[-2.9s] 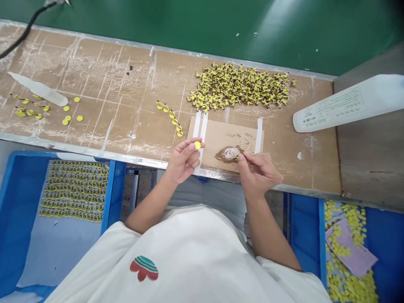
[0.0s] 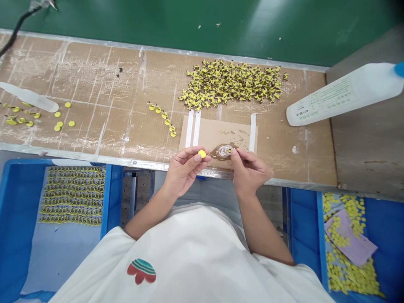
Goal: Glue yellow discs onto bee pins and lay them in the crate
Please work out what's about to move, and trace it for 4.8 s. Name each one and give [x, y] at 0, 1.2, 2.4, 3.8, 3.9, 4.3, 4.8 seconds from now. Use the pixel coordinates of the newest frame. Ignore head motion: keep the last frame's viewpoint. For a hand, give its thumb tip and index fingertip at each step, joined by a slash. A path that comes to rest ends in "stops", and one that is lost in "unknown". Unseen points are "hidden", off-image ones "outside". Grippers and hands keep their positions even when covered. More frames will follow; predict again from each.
yellow disc: [202, 154] [208, 157] [211, 160] [210, 162] stops
yellow and brown bee pin: [230, 151] [230, 157] [219, 161] [213, 161] stops
left hand: [202, 156]/[202, 148] [207, 159]/[207, 151] [210, 161]/[212, 155] [211, 162]/[211, 157] [210, 162]/[211, 157] [208, 164]/[208, 156] [209, 167]/[208, 158]
right hand: [233, 150]/[237, 150] [236, 157]/[240, 153] [224, 162]/[231, 158] [218, 167]/[225, 161] stops

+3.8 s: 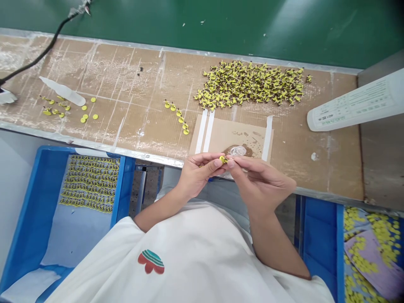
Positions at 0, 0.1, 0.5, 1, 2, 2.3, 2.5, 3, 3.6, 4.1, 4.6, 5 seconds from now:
yellow disc: [222, 160] [221, 160] [221, 158] [221, 160] [187, 158] [179, 155] [173, 149] [165, 131] stops
yellow and brown bee pin: [225, 159] [225, 159] [224, 157] [223, 159] [187, 157] [178, 153] [172, 147] [164, 129] stops
yellow disc: hidden hidden hidden hidden hidden hidden hidden [139, 159] [142, 160] [165, 167] [189, 163] [175, 150]
yellow disc: hidden hidden hidden hidden hidden hidden hidden [137, 163] [140, 164] [155, 167] [175, 171] hidden
left hand: [223, 160]/[223, 156] [222, 160]/[223, 156] [221, 161]/[221, 154] [221, 164]/[220, 155] [186, 163]/[183, 153] [178, 160]/[176, 151] [171, 153]/[171, 145] [128, 145]/[140, 138] [132, 145]/[147, 138] [165, 150]/[176, 145] [189, 167]/[191, 158] [172, 152]/[174, 146]
right hand: [230, 165]/[238, 159] [229, 166]/[236, 159] [228, 163]/[236, 157] [227, 165]/[235, 160] [190, 156]/[195, 154] [181, 153]/[187, 151] [173, 148]/[179, 144] [165, 130]/[167, 129] [158, 153]/[153, 143] [170, 173]/[171, 161] [190, 162]/[195, 158] [222, 127]/[229, 118]

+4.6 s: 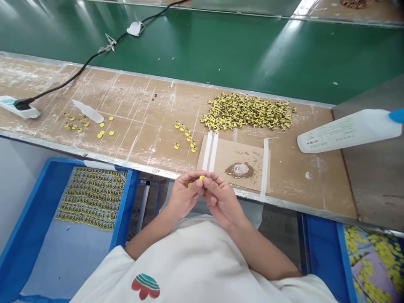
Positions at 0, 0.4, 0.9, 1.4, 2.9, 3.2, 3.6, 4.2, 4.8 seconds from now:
yellow disc: [202, 178] [189, 166] [189, 168] [197, 165] [213, 157] [212, 156] [213, 157] [214, 157] [228, 168]
yellow and brown bee pin: hidden hidden hidden [252, 133] [246, 168] [251, 170] [246, 171] [253, 170] [271, 173]
left hand: [203, 182]/[204, 174] [188, 168]/[188, 162] [188, 170]/[188, 164] [198, 167]/[196, 161] [211, 155]/[215, 152] [211, 154]/[214, 152] [211, 155]/[215, 152] [212, 157]/[215, 151] [227, 170]/[227, 163]
right hand: [203, 177]/[205, 174] [229, 148]/[235, 140] [226, 132]/[225, 127] [252, 134]/[257, 130] [249, 169]/[251, 168] [256, 170]/[259, 168] [250, 169]/[253, 167] [257, 167]/[262, 167] [276, 170]/[274, 170]

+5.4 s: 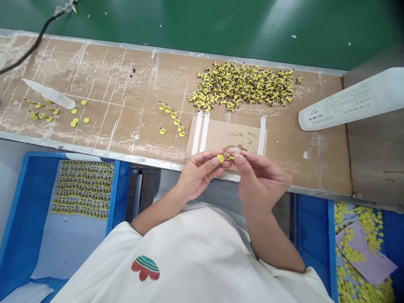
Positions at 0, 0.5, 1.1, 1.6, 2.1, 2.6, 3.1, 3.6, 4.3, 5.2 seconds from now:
yellow disc: [220, 158] [220, 159] [221, 161] [221, 161] [220, 162] [219, 163] [217, 162] [210, 162] [203, 165] [188, 167]
yellow and brown bee pin: [231, 157] [232, 159] [228, 160] [226, 160] [224, 162] [222, 163] [220, 162] [213, 161] [204, 163] [188, 165]
yellow disc: hidden [201, 168] [199, 169] [199, 169] [198, 169] [197, 170] [196, 171] [188, 172] hidden hidden
left hand: [220, 159]/[222, 152] [221, 164]/[221, 153] [222, 164]/[222, 155] [222, 164]/[222, 155] [222, 165]/[221, 156] [221, 165]/[220, 156] [218, 166]/[216, 157] [211, 165]/[211, 158] [204, 173]/[205, 159] [187, 174]/[188, 164]
right hand: [236, 158]/[244, 154] [238, 159]/[244, 155] [233, 162]/[240, 157] [231, 163]/[238, 157] [228, 166]/[236, 160] [226, 167]/[233, 162] [223, 165]/[229, 162] [217, 163]/[222, 160] [209, 166]/[215, 165] [192, 164]/[196, 161]

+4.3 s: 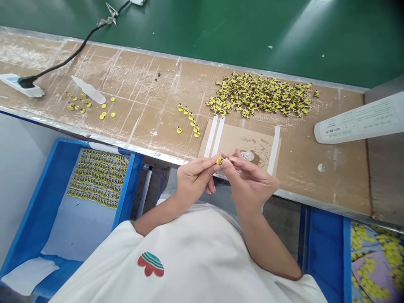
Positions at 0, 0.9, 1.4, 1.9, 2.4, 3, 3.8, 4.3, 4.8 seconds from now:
yellow disc: [218, 162] [203, 163] [192, 153] [188, 140] stops
yellow and brown bee pin: [220, 159] [204, 161] [193, 151] [188, 138] stops
yellow disc: hidden hidden [176, 168] [164, 164] [164, 164] [175, 169] [200, 165] [192, 153] [194, 154]
left hand: [219, 168]/[222, 156] [203, 168]/[204, 160] [194, 159]/[192, 148] [159, 148]/[171, 144] [158, 149]/[170, 145] [170, 151]/[186, 149] [201, 168]/[200, 159] [191, 154]/[191, 150] [193, 155]/[193, 150]
right hand: [224, 163]/[230, 162] [207, 160]/[211, 158] [195, 152]/[200, 149] [188, 143]/[189, 140] [187, 142]/[190, 138] [181, 173]/[178, 165] [200, 166]/[200, 164] [244, 123]/[249, 107] [217, 88]/[219, 74]

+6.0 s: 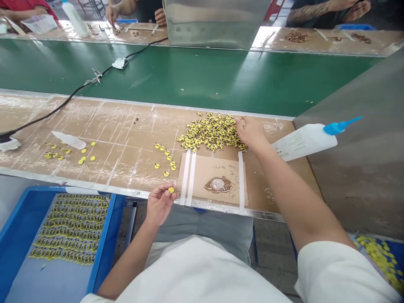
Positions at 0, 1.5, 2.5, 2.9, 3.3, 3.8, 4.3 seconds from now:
yellow disc: [171, 190] [180, 192] [191, 179] [190, 179] stops
yellow and brown bee pin: hidden [229, 128] [243, 177] [232, 185] [220, 184] [218, 184] [223, 188]
left hand: [170, 191]/[170, 186] [180, 194]/[179, 187] [192, 182]/[190, 175] [191, 183]/[190, 175] stops
right hand: [237, 119]/[240, 119] [228, 130]/[231, 125] [244, 180]/[242, 175] [233, 186]/[237, 182] [222, 185]/[224, 183] [219, 185]/[221, 183] [224, 186]/[228, 185]

